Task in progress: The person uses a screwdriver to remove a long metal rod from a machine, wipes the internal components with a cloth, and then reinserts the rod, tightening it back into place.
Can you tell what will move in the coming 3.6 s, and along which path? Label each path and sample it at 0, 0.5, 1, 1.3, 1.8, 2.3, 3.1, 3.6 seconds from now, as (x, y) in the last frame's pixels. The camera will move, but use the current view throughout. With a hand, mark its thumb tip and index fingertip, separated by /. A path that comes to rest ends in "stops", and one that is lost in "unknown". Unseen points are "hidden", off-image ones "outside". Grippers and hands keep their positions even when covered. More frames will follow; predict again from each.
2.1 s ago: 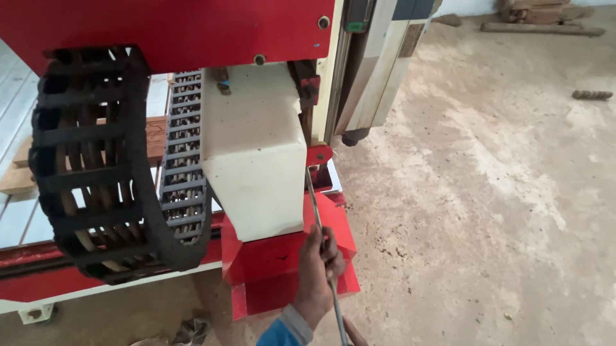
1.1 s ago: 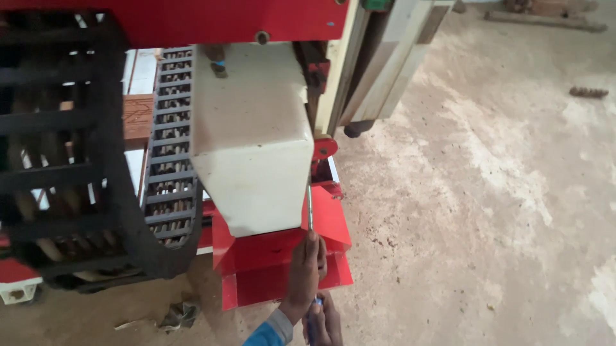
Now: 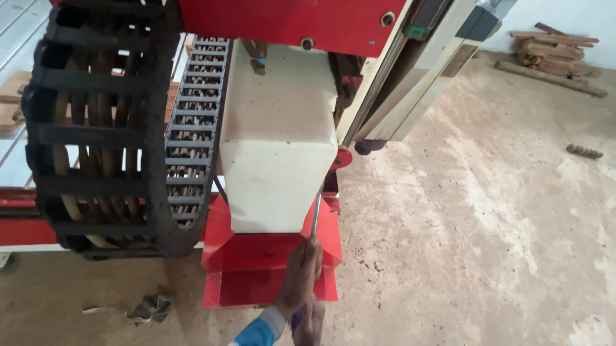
long screwdriver with blue handle: (310, 259) (297, 269) (299, 275) (300, 281) (302, 294) (306, 292) (298, 310) (306, 316)
left hand: (313, 238)/(312, 262) (301, 235)/(303, 261) (301, 233)/(304, 260) (302, 242)/(305, 269) (305, 246)/(309, 271) (300, 235)/(307, 257) (291, 253)/(300, 280) (294, 248)/(300, 271)
right hand: (308, 298)/(296, 289) (301, 323)/(290, 336) (297, 330)/(288, 329) (296, 342)/(291, 339) outside (315, 336)/(301, 331) outside outside/(300, 336)

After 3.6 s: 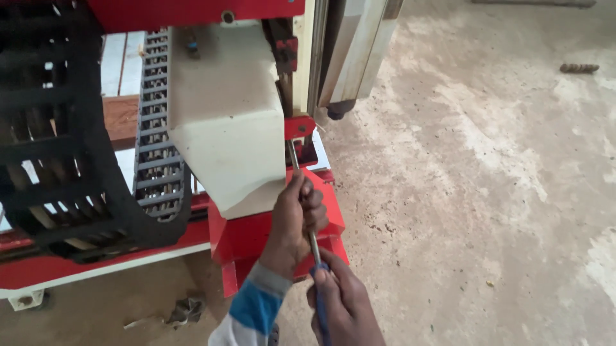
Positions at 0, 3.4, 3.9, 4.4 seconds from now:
long screwdriver with blue handle: (313, 240) hidden hidden (332, 172)

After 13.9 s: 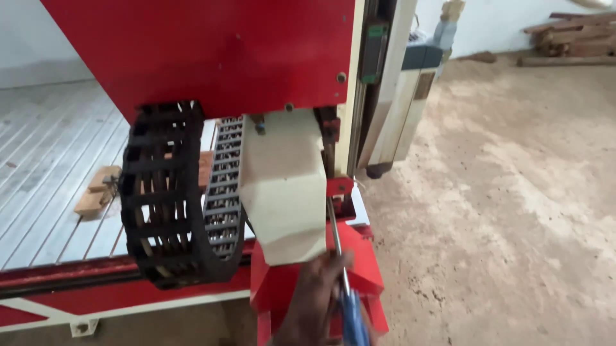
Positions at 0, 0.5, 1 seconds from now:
long screwdriver with blue handle: (344, 274) (347, 283) (342, 306)
left hand: (350, 255)/(349, 268) (351, 267)/(349, 282) (347, 299)/(349, 317)

